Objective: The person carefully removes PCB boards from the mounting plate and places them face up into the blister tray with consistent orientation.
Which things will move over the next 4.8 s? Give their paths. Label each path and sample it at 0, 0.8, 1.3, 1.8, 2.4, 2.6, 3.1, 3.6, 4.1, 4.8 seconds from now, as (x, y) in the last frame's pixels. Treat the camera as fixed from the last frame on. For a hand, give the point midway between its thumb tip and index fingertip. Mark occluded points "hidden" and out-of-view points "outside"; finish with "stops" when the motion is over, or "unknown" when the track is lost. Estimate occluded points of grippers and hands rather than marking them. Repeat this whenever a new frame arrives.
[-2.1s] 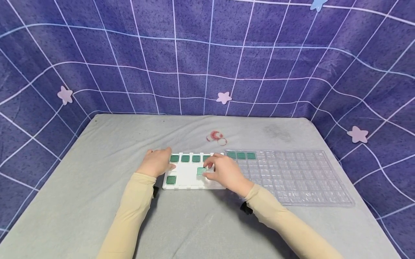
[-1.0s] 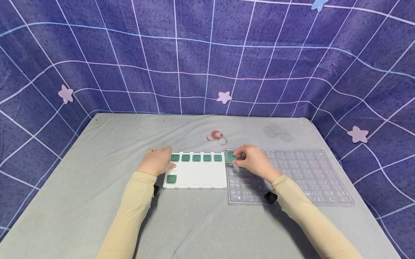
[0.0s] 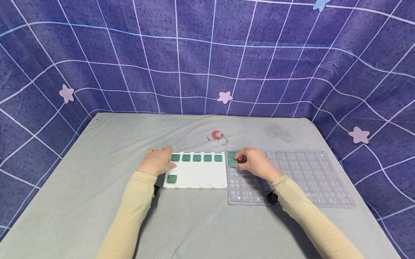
right hand: (231, 163) (231, 163) (226, 162) (205, 165) (178, 172) (172, 176) (170, 179) stops

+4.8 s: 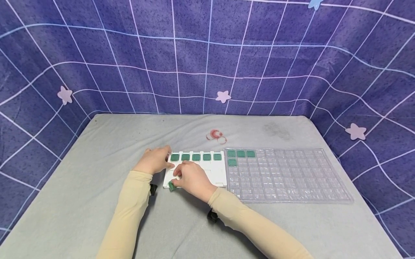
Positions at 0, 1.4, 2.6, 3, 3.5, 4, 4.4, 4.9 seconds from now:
small green PCB: (172, 186) (173, 183) (180, 172) (187, 169) (201, 165) (219, 163) (232, 161) (241, 161)
right hand: (170, 179) (172, 183) (179, 172) (186, 169) (201, 166) (219, 164) (232, 162) (241, 161)

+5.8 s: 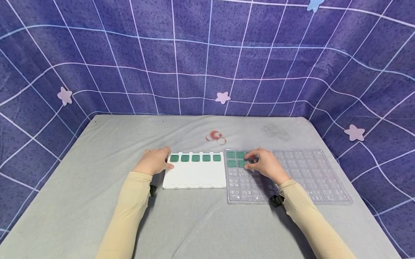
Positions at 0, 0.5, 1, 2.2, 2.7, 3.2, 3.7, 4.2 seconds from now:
right hand: (241, 163) (241, 163) (240, 161) (214, 158) stops

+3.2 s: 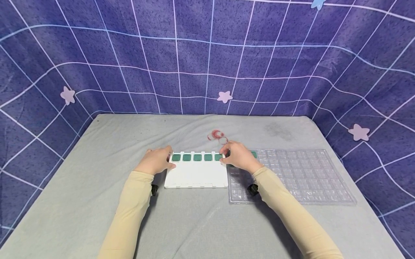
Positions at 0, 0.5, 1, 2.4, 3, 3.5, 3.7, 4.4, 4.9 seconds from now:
small green PCB: (219, 158) (218, 157) (218, 157) (230, 154) (242, 155) (251, 158) (252, 159) (254, 164) (254, 165)
right hand: (216, 158) (215, 158) (216, 158) (227, 156) (241, 156) (250, 159) (251, 160) stops

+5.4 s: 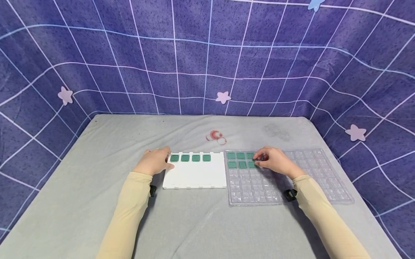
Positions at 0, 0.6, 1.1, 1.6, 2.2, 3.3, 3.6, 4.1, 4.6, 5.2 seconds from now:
right hand: (251, 161) (243, 157) (225, 154) (210, 155) (204, 158) (204, 158) (204, 158) (204, 156) (203, 153) (207, 154)

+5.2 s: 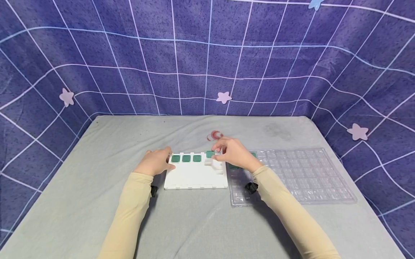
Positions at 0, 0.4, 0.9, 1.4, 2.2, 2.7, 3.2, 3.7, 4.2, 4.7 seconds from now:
small green PCB: (210, 154) (218, 155) (227, 158) (230, 166) (234, 173) stops
right hand: (208, 154) (215, 156) (224, 160) (228, 167) (232, 174) (233, 174) (233, 174) (233, 173) (229, 168) (221, 161)

